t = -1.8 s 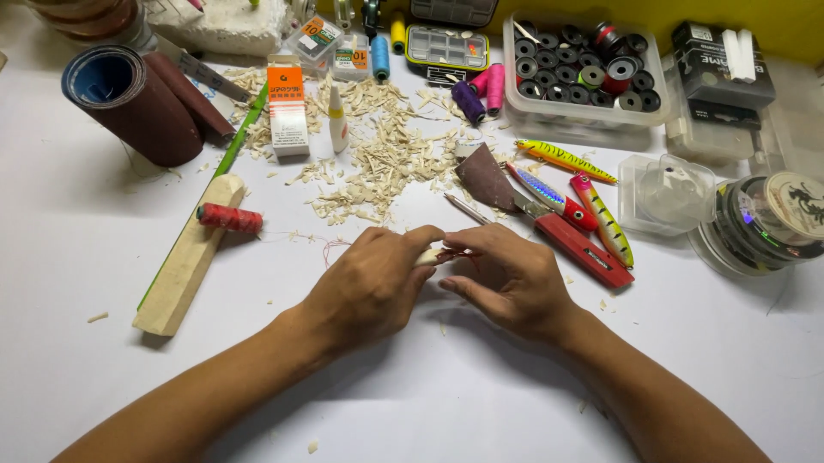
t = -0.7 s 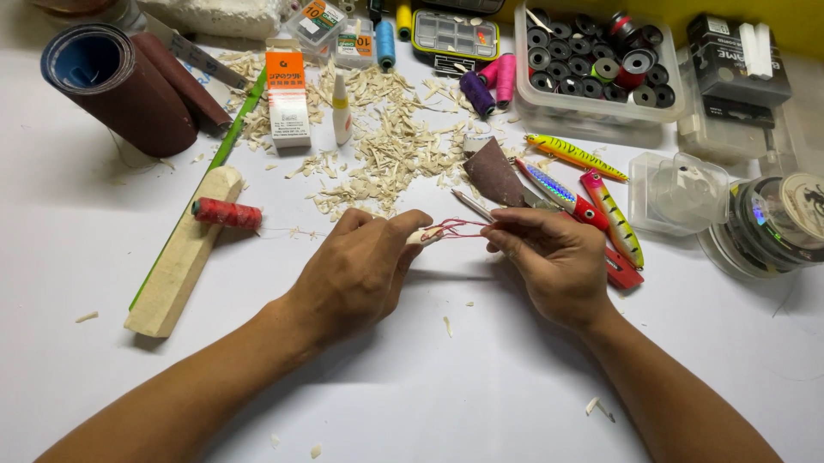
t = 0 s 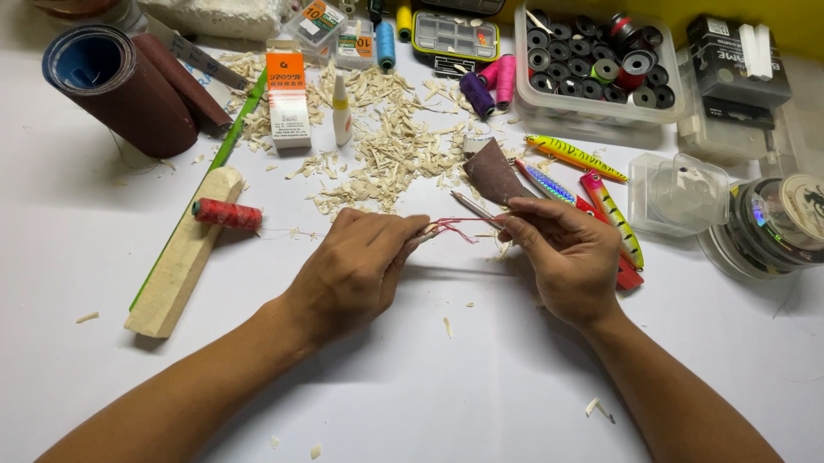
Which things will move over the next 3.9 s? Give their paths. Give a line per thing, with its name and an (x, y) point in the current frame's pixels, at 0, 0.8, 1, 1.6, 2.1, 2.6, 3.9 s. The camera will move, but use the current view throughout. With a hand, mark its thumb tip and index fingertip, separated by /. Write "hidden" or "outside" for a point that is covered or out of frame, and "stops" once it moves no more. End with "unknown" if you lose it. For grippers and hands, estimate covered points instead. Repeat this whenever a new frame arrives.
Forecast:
carved wooden lure with red thread tail: (412, 238) (398, 249) (402, 267) (400, 252) (392, 247) (396, 266) (388, 259)
left hand: (416, 238)/(431, 221) (381, 223)/(394, 208) (390, 229)/(405, 215) (397, 228)/(392, 214) (403, 220)/(381, 204) (406, 226)/(389, 214) (379, 205)/(382, 198)
right hand: (508, 222)/(509, 202) (542, 206)/(549, 182) (462, 286)/(475, 202) (500, 237)/(503, 213) (495, 236)/(511, 210) (469, 262)/(468, 229) (472, 283)/(467, 278)

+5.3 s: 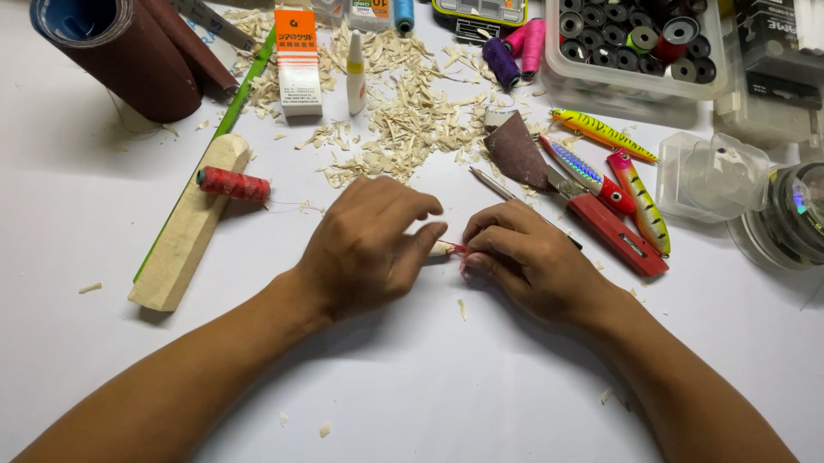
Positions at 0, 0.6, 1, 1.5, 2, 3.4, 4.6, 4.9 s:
carved wooden lure with red thread tail: (431, 248) (439, 250) (443, 251) (446, 248) (448, 246) (432, 247) stops
left hand: (445, 222)/(442, 215) (461, 248)/(477, 243) (445, 246)/(466, 234) (441, 247)/(464, 229) (436, 248)/(461, 229) (434, 250)/(450, 225) (431, 254)/(431, 253) (428, 252)/(432, 250)
right hand: (466, 254)/(468, 258) (465, 248)/(465, 252) (469, 247)/(467, 250) (469, 243)/(468, 247) (478, 232)/(468, 238) (461, 261)/(448, 247) (462, 262)/(442, 243) (461, 257)/(444, 237)

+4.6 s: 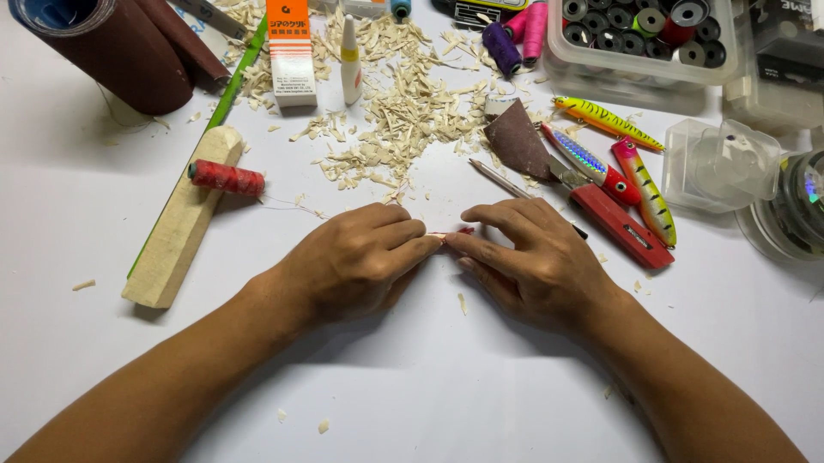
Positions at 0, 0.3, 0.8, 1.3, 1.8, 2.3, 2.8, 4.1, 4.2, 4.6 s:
carved wooden lure with red thread tail: (431, 238) (431, 236) (421, 197) (413, 195) (425, 218) (418, 222) (420, 222) (431, 221) stops
small piece of brown sandpaper: (518, 140) (518, 140) (510, 130) (446, 197) (447, 221) (457, 220) stops
small white glue bottle: (352, 78) (352, 78) (352, 78) (352, 78) (352, 78) (352, 78) (352, 78) (502, 98) (501, 94) (517, 81)
white and yellow glue cap: (349, 39) (349, 39) (349, 39) (349, 39) (349, 39) (349, 39) (349, 39) (478, 69) (479, 67) (495, 52)
left hand: (431, 249)/(431, 247) (428, 246)/(432, 245) (419, 209)/(429, 205) (413, 205)/(427, 203) (428, 226)/(438, 227) (417, 226)/(425, 232) (418, 226)/(414, 238) (428, 233)/(433, 235) stops
right hand: (462, 257)/(442, 237) (461, 251)/(444, 231) (507, 152)/(519, 114) (447, 212)/(457, 182) (455, 238)/(463, 219) (483, 182)/(476, 167) (331, 81)/(335, 24) (489, 77)/(463, 65) (488, 82)/(470, 56) (499, 61)/(491, 74)

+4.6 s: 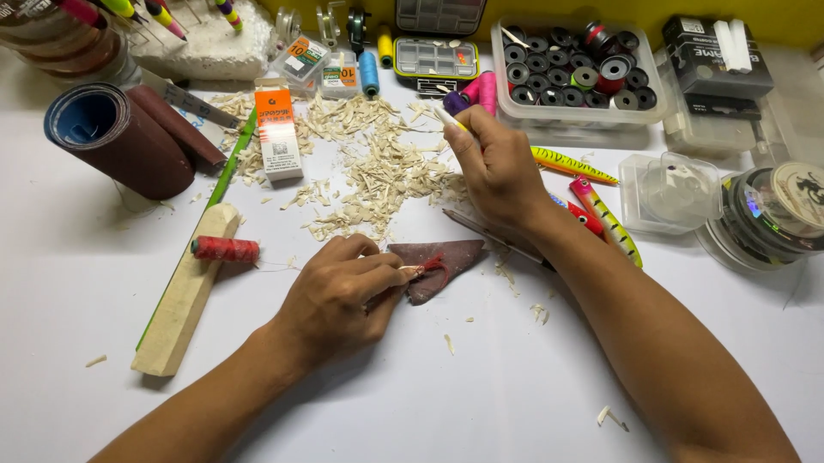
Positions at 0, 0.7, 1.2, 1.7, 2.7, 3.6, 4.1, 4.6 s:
small white glue bottle: (471, 141) (466, 142) (463, 148) (486, 251) (480, 267) (453, 278) (445, 277) (445, 277)
white and yellow glue cap: (449, 121) (441, 119) (411, 153) stops
right hand: (453, 128)/(449, 137) (447, 130)/(454, 131) (432, 153)/(446, 127) (484, 250)/(489, 229) (457, 262)/(452, 251) (461, 290)/(448, 277) (455, 292)/(442, 286) (459, 294)/(446, 286)

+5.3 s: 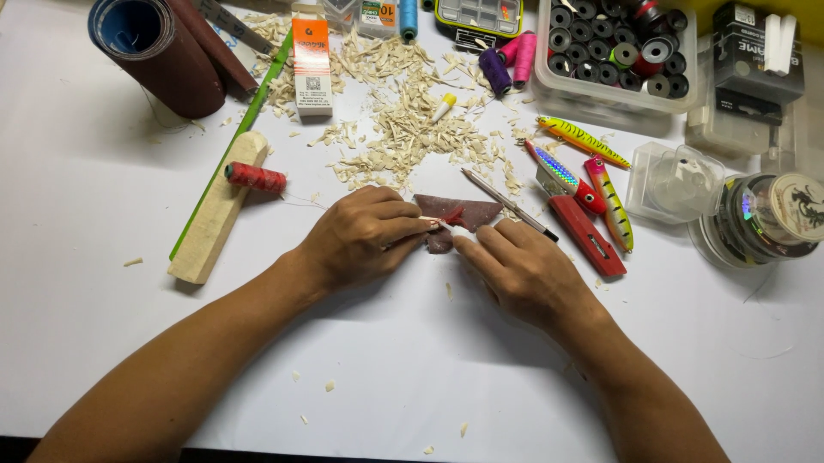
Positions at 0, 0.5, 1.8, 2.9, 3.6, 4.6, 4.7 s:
small white glue bottle: (463, 234) (470, 231) (475, 223) (467, 228) (470, 227) (506, 210) (491, 212)
left hand: (427, 234)/(432, 228) (425, 233)/(433, 225) (427, 234)/(436, 223) (427, 233)/(437, 212) (423, 233)/(432, 204) stops
right hand: (472, 252)/(460, 242) (481, 239)/(468, 237) (469, 225)/(461, 210) (479, 236)/(460, 228) (479, 240)/(462, 233) (493, 215)/(507, 195) (482, 219)/(498, 199)

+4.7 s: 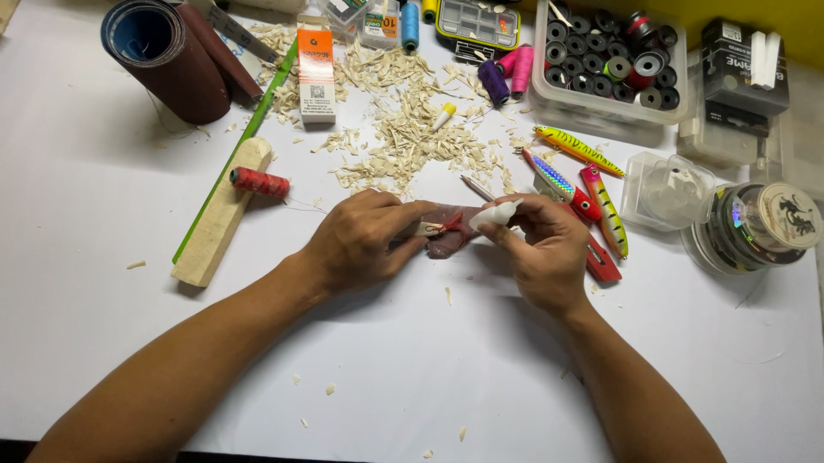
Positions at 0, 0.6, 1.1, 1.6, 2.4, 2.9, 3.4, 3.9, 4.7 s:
carved wooden lure with red thread tail: (425, 229) (422, 230) (420, 230) (406, 227) (428, 239) (428, 239) (428, 239) hidden hidden
small white glue bottle: (491, 217) (457, 225) (457, 228) (458, 225) (466, 229) (466, 228) (462, 228) (471, 234) hidden
white and yellow glue cap: (444, 116) (444, 116) (444, 116) (444, 116) (461, 108) (478, 135) (491, 207) hidden hidden
left hand: (424, 236)/(433, 207) (423, 237)/(434, 206) (423, 236)/(431, 206) (436, 237)/(430, 191) (464, 112)/(460, 91) (469, 134)/(480, 127) (476, 199)/(497, 191) (477, 218)/(494, 220) (442, 235)/(465, 226)
right hand: (482, 224)/(498, 205) (453, 224)/(463, 212) (448, 225)/(451, 218) (448, 226)/(451, 216) (455, 230)/(456, 235) (455, 228)/(457, 223) (456, 229)/(455, 228) (458, 227)/(457, 237) (452, 228)/(463, 247)

